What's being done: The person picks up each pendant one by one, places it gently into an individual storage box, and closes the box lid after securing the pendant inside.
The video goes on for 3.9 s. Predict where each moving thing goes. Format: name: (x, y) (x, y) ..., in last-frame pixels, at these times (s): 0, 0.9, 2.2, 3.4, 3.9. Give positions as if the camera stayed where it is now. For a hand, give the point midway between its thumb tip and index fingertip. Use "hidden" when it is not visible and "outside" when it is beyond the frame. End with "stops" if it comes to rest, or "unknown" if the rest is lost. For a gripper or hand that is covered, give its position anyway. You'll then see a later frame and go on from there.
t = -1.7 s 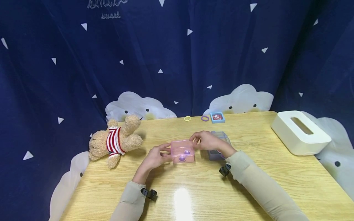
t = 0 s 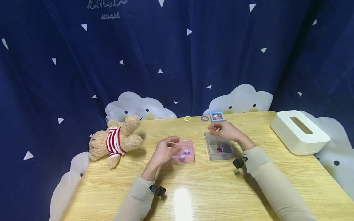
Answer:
left hand: (182, 143) (209, 148) (213, 148) stops
right hand: (210, 131) (226, 129) (228, 131) (231, 127) (232, 136)

